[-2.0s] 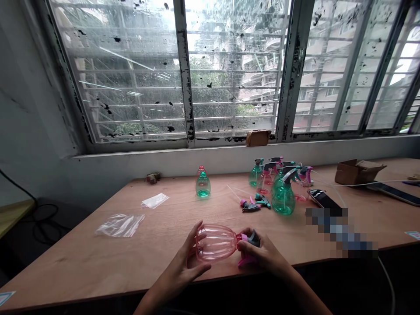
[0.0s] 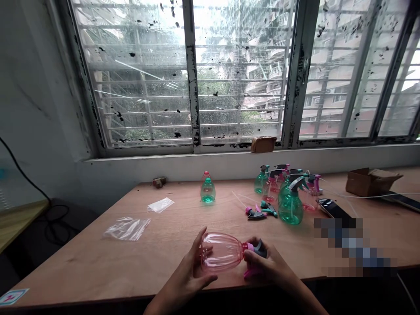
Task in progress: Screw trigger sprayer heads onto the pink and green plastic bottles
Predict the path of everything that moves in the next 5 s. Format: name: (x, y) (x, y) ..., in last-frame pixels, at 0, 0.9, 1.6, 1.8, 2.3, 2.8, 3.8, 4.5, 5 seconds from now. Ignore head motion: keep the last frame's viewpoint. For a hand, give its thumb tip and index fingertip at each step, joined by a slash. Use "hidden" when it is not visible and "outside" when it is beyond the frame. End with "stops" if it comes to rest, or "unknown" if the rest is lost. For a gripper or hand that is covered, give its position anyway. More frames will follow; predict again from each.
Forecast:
left hand: (215, 278)/(203, 229) (218, 279)/(207, 232) (210, 261)/(204, 232) (213, 271)/(205, 230) (216, 287)/(208, 233) (219, 300)/(204, 228) (216, 277)/(200, 227) (212, 272)/(203, 230) (212, 272)/(203, 229)

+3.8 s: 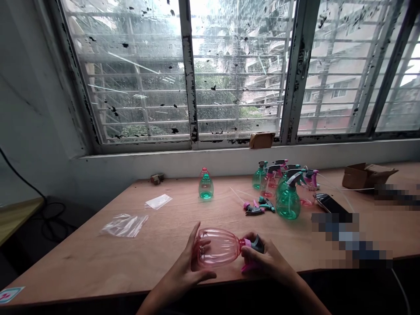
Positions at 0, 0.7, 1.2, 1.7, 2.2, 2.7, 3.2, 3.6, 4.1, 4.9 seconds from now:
left hand: (214, 272)/(198, 223) (209, 268)/(201, 226) (210, 268)/(200, 225) (210, 265)/(200, 224) (211, 271)/(202, 226) (211, 270)/(201, 226) (210, 268)/(200, 224) (208, 264)/(201, 227) (208, 269)/(201, 226) (210, 275)/(199, 223)

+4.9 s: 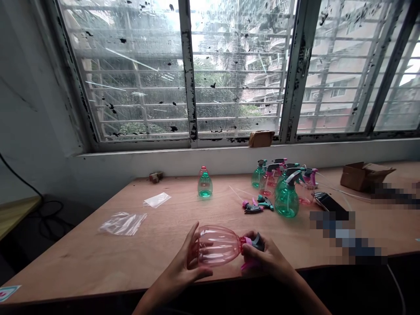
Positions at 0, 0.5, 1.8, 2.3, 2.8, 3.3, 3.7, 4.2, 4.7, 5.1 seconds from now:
left hand: (209, 272)/(198, 222) (208, 269)/(200, 224) (212, 268)/(201, 226) (214, 269)/(200, 223) (213, 269)/(201, 225) (211, 264)/(200, 224) (210, 261)/(200, 224) (210, 265)/(200, 225) stops

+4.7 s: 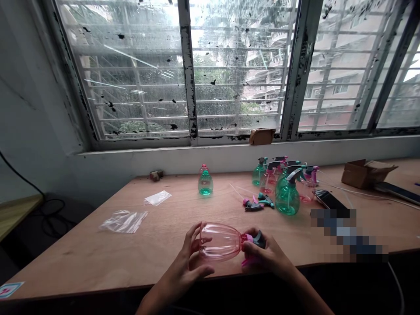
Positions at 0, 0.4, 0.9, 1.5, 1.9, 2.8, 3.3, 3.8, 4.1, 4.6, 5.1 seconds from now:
left hand: (211, 266)/(201, 224) (210, 264)/(198, 221) (211, 267)/(199, 222) (209, 261)/(200, 221) (207, 259)/(197, 221) (210, 261)/(198, 220) (210, 259)/(199, 220) (210, 259)/(202, 222) (208, 255)/(199, 220) (207, 257)/(202, 222) (207, 258)/(202, 222)

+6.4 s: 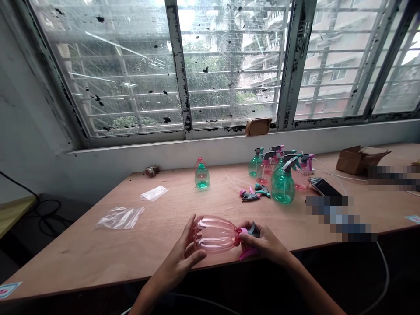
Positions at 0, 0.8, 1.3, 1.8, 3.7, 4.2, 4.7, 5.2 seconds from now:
pink plastic bottle: (216, 234) (216, 232) (209, 248) (203, 255) (300, 184) stops
pink and grey trigger sprayer head: (249, 235) (249, 236) (246, 256) (242, 266) (306, 163) stops
green plastic bottle: (201, 178) (201, 178) (201, 178) (201, 178) (201, 178) (201, 178) (202, 182) (200, 197)
teal and grey trigger sprayer head: (262, 190) (262, 190) (262, 190) (262, 190) (262, 190) (262, 190) (262, 190) (252, 193)
left hand: (204, 253)/(195, 215) (203, 252)/(197, 215) (196, 253)/(198, 216) (204, 265)/(197, 233) (228, 265)/(230, 243) (216, 180)/(208, 173) (204, 178)/(201, 174) (210, 201)/(195, 188)
right hand: (238, 234)/(238, 235) (241, 232)/(240, 236) (239, 253)/(235, 251) (238, 234)/(234, 266) (295, 179)/(307, 174) (302, 187)/(322, 176) (261, 194)/(253, 183) (245, 187)/(247, 182)

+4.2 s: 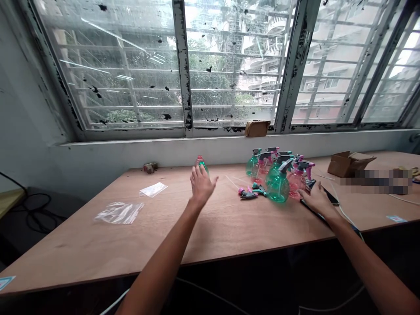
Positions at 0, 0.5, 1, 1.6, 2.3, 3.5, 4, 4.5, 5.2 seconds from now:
green plastic bottle: (203, 174) (203, 180) (201, 194) (216, 224) (204, 219) (225, 219) (226, 218) (226, 218) (218, 218)
teal and grey trigger sprayer head: (259, 189) (259, 189) (253, 192) (251, 218) (259, 215) (259, 224) (265, 222) (263, 222) (253, 218)
left hand: (218, 178)/(209, 171) (205, 176)/(202, 172) (210, 199)/(197, 186) (226, 237)/(209, 211) (206, 230)/(198, 206) (231, 268)/(232, 241) unknown
right hand: (299, 189)/(317, 178) (260, 193)/(252, 183) (244, 187)/(246, 182) (261, 219)/(258, 211) (261, 210)/(260, 207) (245, 224)/(244, 217) (247, 222)/(246, 217) (247, 222)/(246, 216) (241, 217)/(241, 215)

